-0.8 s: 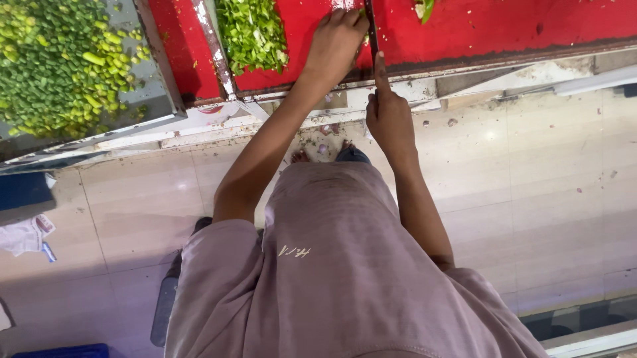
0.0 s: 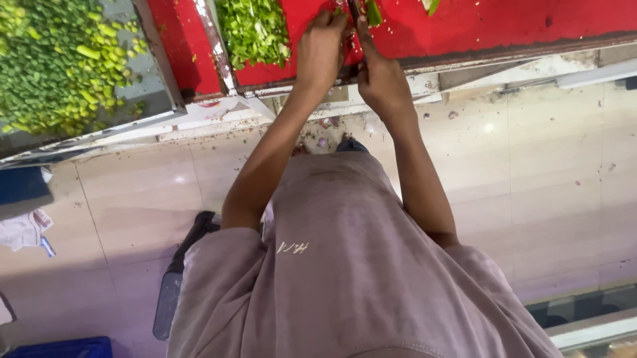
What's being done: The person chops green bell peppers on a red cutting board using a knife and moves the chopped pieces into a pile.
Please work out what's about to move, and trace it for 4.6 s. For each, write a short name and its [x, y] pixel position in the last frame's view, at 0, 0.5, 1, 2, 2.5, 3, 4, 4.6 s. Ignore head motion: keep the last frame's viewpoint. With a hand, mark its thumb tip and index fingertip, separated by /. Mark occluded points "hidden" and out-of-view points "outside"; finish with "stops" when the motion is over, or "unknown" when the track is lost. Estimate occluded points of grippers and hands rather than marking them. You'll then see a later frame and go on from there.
dark-bladed kitchen knife: [358, 25] [351, 24] [346, 38] [400, 26] [394, 19] [389, 17] [384, 43] [397, 45]
handful of green bell pepper pieces: [344, 14] [343, 15] [335, 20] [388, 24] [383, 23] [379, 23] [376, 17] [380, 11]
left hand: [343, 35]/[344, 27] [336, 32]/[340, 14] [333, 32]/[329, 17] [378, 28]/[382, 25] [378, 23]/[378, 20] [376, 20]/[380, 15] [367, 27]/[367, 27] [371, 16]/[370, 9]
right hand: [365, 68]/[364, 17] [361, 70]/[363, 23] [353, 92]/[356, 47] [394, 89]/[408, 44] [395, 70]/[402, 15] [390, 68]/[397, 18] [380, 92]/[391, 47] [394, 81]/[407, 36]

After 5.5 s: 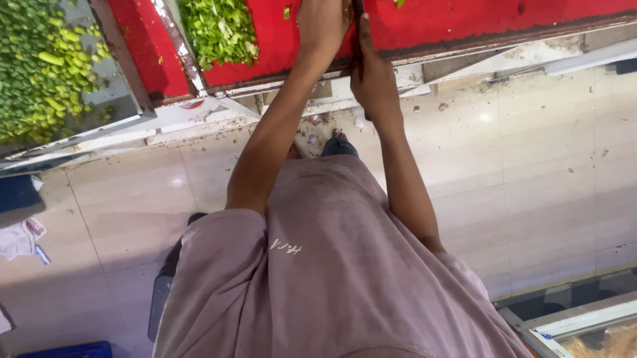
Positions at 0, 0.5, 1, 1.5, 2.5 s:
dark-bladed kitchen knife: [359, 28] [359, 10] [360, 26] [358, 10] [347, 1]
handful of green bell pepper pieces: [348, 1] [345, 5] [339, 5] [292, 11] [320, 1]
left hand: [347, 1]/outside outside outside outside outside
right hand: [361, 65]/[373, 15] [374, 69]/[373, 17] [372, 92]/[374, 44] [363, 67]/[370, 15] [359, 59]/outside

